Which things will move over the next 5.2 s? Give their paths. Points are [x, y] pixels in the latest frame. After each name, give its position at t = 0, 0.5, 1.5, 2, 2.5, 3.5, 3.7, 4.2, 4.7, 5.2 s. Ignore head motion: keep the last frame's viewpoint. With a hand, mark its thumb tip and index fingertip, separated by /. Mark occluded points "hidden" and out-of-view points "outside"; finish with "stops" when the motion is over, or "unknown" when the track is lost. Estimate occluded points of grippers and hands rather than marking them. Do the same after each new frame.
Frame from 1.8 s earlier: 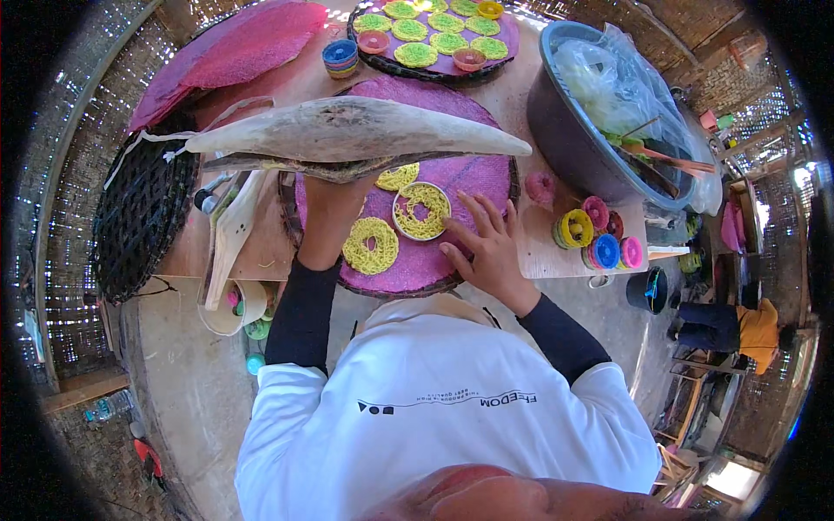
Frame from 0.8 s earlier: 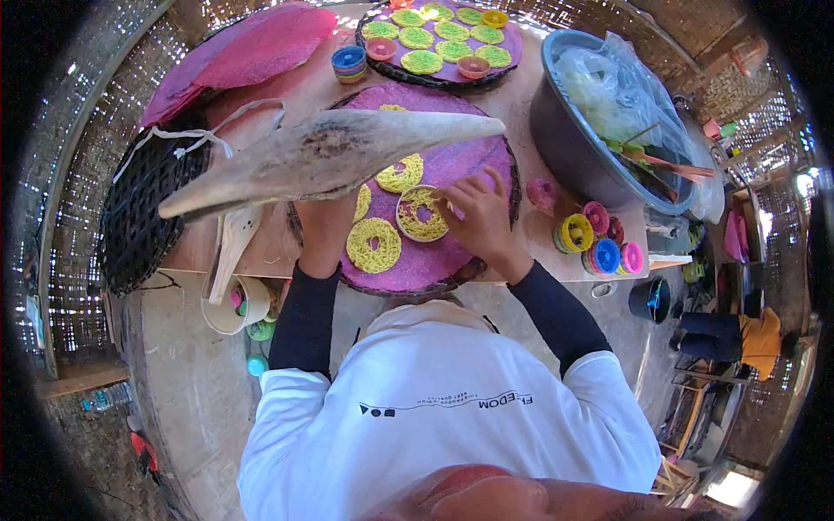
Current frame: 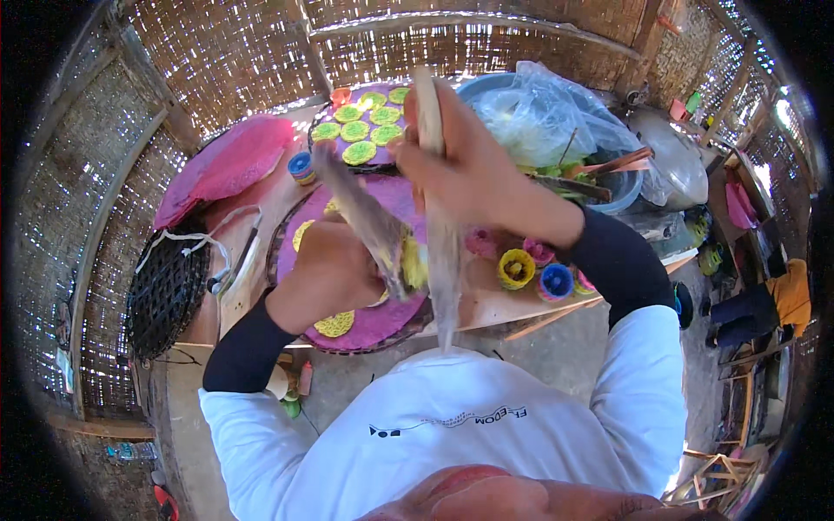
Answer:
wooden press plunger: [440, 215] [459, 133] [316, 157] [316, 162] [337, 157] hidden hidden hidden [325, 169] [355, 126]
wooden dough press barrel: [384, 241] [378, 242] [275, 250] [280, 250] [300, 248] hidden hidden hidden [302, 251] [358, 184]
long dough knife: hidden hidden [564, 171] [573, 180] [540, 158] [537, 165] [541, 157] [547, 168] [585, 170] [581, 171]
left hand: [386, 273]/[395, 232] [349, 210]/[351, 175] [290, 204]/[249, 186] [296, 214]/[254, 202] [315, 219]/[269, 206] unknown
right hand: [409, 143]/[400, 115] [566, 91]/[555, 91] [531, 170]/[515, 158] [523, 185]/[523, 181] [502, 167]/[506, 168] [492, 174]/[494, 174] [500, 166]/[503, 167] [502, 177]/[506, 176] [544, 186]/[545, 186] [534, 175]/[530, 172]

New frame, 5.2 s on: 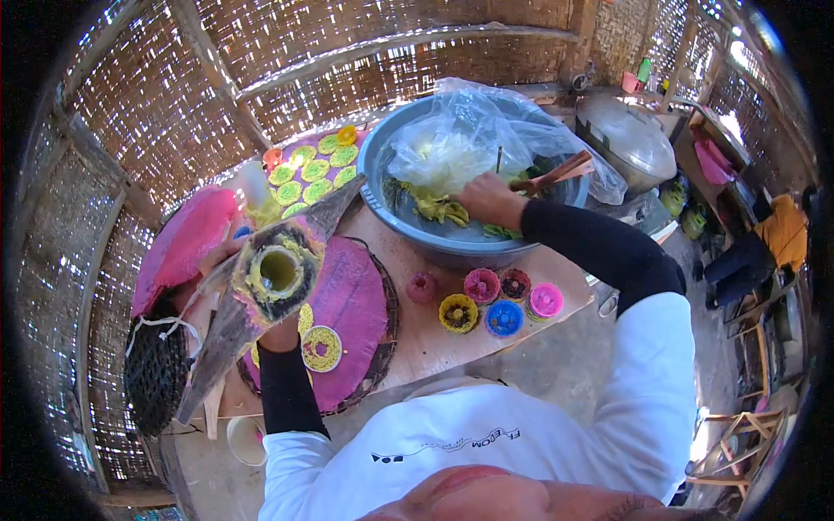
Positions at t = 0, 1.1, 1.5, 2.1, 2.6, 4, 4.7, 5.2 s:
wooden press plunger: [261, 215] [261, 200] [264, 208] [206, 224] [201, 224] [274, 312] [311, 288] [297, 321]
wooden dough press barrel: [276, 271] [297, 243] [312, 248] [257, 250] [244, 256] [159, 329] [254, 330] [304, 352]
long dough knife: [519, 188] [465, 180] [369, 231] [359, 240] [365, 296] [516, 214] stops
left hand: [251, 260]/[236, 251] [244, 240]/[280, 212] [322, 240]/[285, 230] [204, 277]/[232, 221] [198, 280]/[214, 229] [181, 325]/[173, 300] [291, 334]/[266, 310] [336, 367]/[320, 327]
right hand: [468, 204]/[465, 201] [540, 195]/[508, 173] [426, 246]/[381, 215] [415, 285]/[396, 248] [411, 327]/[386, 335] [411, 221]/[412, 217] [304, 316]/[313, 250] [309, 378]/[291, 298]

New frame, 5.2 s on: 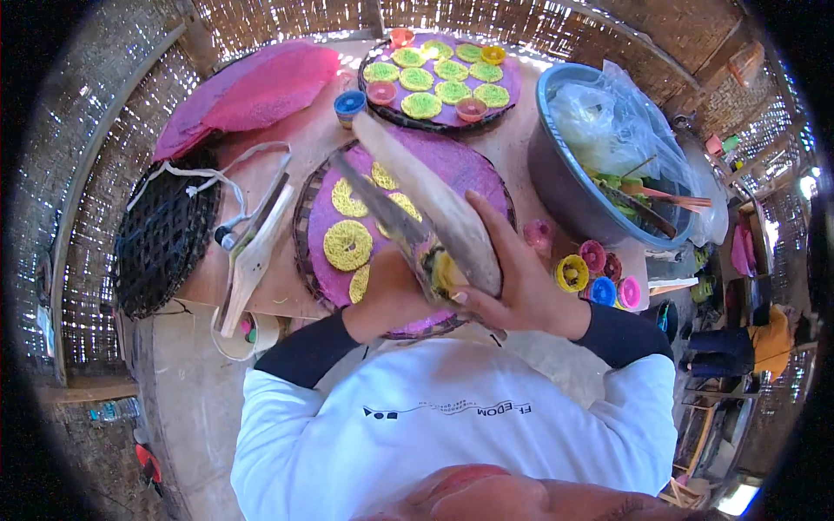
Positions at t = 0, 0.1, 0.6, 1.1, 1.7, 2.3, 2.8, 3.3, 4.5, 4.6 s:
wooden press plunger: [450, 221] [449, 210] [438, 187] [408, 212] [455, 182] [360, 178] [360, 175] [369, 182] [319, 213] [304, 225]
wooden dough press barrel: [424, 258] [423, 240] [424, 225] [410, 247] [445, 221] [347, 220] [347, 215] [354, 220] [310, 257] [301, 270]
white ring mold: [423, 262] [423, 262] [423, 262] [423, 262] [423, 262] [423, 262] [423, 260] [424, 261] [469, 247] [480, 248]
left hand: [463, 287]/[455, 236] [457, 271]/[442, 216] [291, 125]/[336, 120] [310, 159]/[324, 157] [358, 174]/[391, 152] [396, 232]/[379, 191] [394, 227]/[368, 186] [395, 234]/[376, 194] [345, 265]/[331, 242] [336, 273]/[318, 250]
right hand: [460, 296]/[476, 195] [474, 275]/[478, 181] [498, 217]/[476, 246] [467, 234]/[481, 269] [507, 221]/[505, 248] [419, 260]/[401, 239] [426, 288]/[435, 229] [425, 288]/[434, 231] [462, 263]/[482, 195] [476, 269]/[494, 200]

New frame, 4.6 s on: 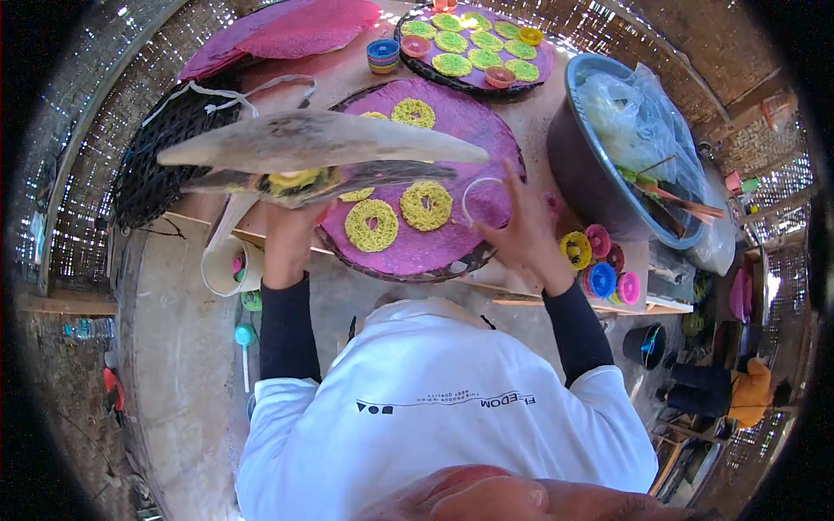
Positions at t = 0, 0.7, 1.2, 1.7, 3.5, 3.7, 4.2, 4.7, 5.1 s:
wooden press plunger: [315, 141] [486, 206] [575, 190] [524, 184] [377, 215] [389, 181] [350, 164] [330, 164] [313, 171]
wooden dough press barrel: [302, 185] [462, 246] [539, 224] [493, 219] [370, 243] [386, 216] [328, 206] [316, 208] [299, 215]
white ring mold: [487, 204] [406, 249] stops
woven tray with purple liner and yellow dough rings: [417, 180] [417, 180] [417, 176] [390, 185] [405, 187] stops
left hand: [336, 193]/[324, 170] [453, 268]/[440, 240] [410, 266]/[413, 266] [304, 233]/[278, 238] [255, 188]/[262, 209] [234, 188]/[281, 149] [391, 206]/[365, 171] [357, 200]/[339, 179] [352, 196]/[324, 172]
right hand: [479, 226]/[510, 159] [503, 309]/[482, 296] [554, 286]/[536, 269] [535, 284]/[525, 262] [427, 235]/[466, 227] [451, 215]/[477, 210] [449, 221]/[439, 198] [437, 249]/[433, 221] [442, 253]/[438, 222]

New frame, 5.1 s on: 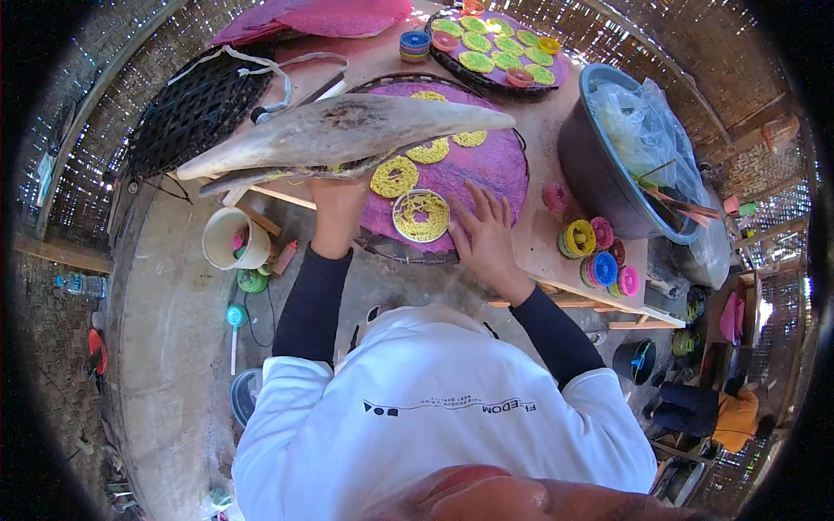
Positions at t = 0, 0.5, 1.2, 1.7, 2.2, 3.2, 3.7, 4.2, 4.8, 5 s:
wooden press plunger: [345, 132] [389, 190] [640, 211] [426, 48] [474, 32] [411, 21] [400, 42] [468, 17] [556, 9] [537, 1]
wooden dough press barrel: [326, 171] [317, 156] [409, 204] [269, 112] [403, 100] [321, 76] [324, 111] [402, 66] [570, 53] [539, 29]
long dough knife: [657, 204] [657, 204] [657, 204] [657, 204] [657, 204] [697, 185] [635, 101] [667, 168] [658, 103] [643, 104]
clear plastic bag: [641, 130] [641, 130] [641, 130] [641, 130] [648, 124] [691, 131] stops
left hand: [379, 159]/[356, 134] [423, 191]/[418, 151] [430, 244]/[443, 205] [349, 44]/[314, 37] [437, 47]/[388, 20] [384, 40]/[335, 11] [352, 60]/[304, 32] [407, 29]/[414, 23] [588, 58]/[557, 23] [566, 19]/[542, 5]
right hand: [455, 228]/[454, 199] [529, 106]/[518, 89] [740, 190]/[737, 197] [618, 150]/[619, 140] [585, 120]/[588, 118] [643, 178]/[645, 182] [599, 110]/[603, 113] [620, 161]/[622, 161] [635, 161]/[649, 126] [636, 163]/[648, 126]

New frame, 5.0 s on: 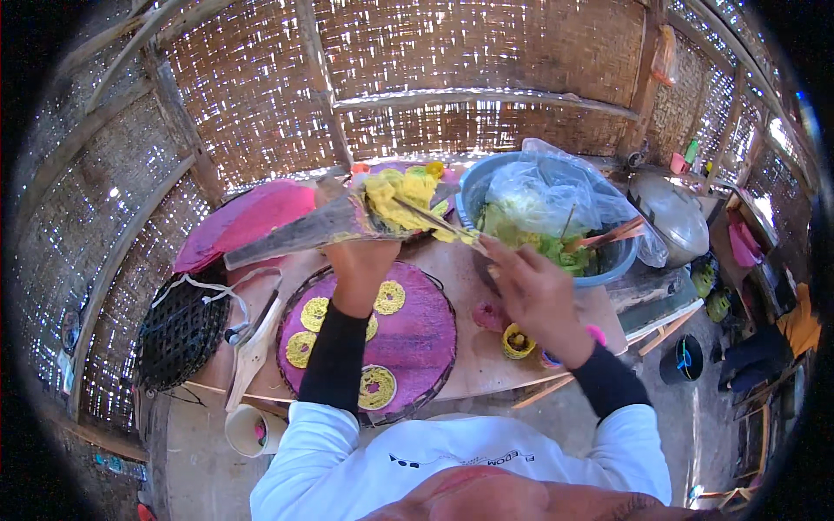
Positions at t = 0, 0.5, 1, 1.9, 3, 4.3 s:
wooden press plunger: [359, 183] [321, 193] [340, 191] [317, 198] [354, 283] [362, 317]
wooden dough press barrel: [365, 215] [357, 225] [383, 237] [333, 225] [228, 279] [362, 361]
long dough knife: [459, 233] [445, 247] [438, 239] [453, 239] [566, 266] [566, 266]
left hand: [372, 197]/[364, 183] [369, 215]/[343, 200] [370, 215]/[350, 212] [327, 211]/[326, 207] [258, 268]/[251, 242] [386, 381]/[365, 338]
right hand: [503, 269]/[489, 234] [502, 267]/[491, 246] [460, 260]/[448, 242] [507, 262]/[501, 244] [478, 258]/[469, 241] [408, 380]/[399, 339]

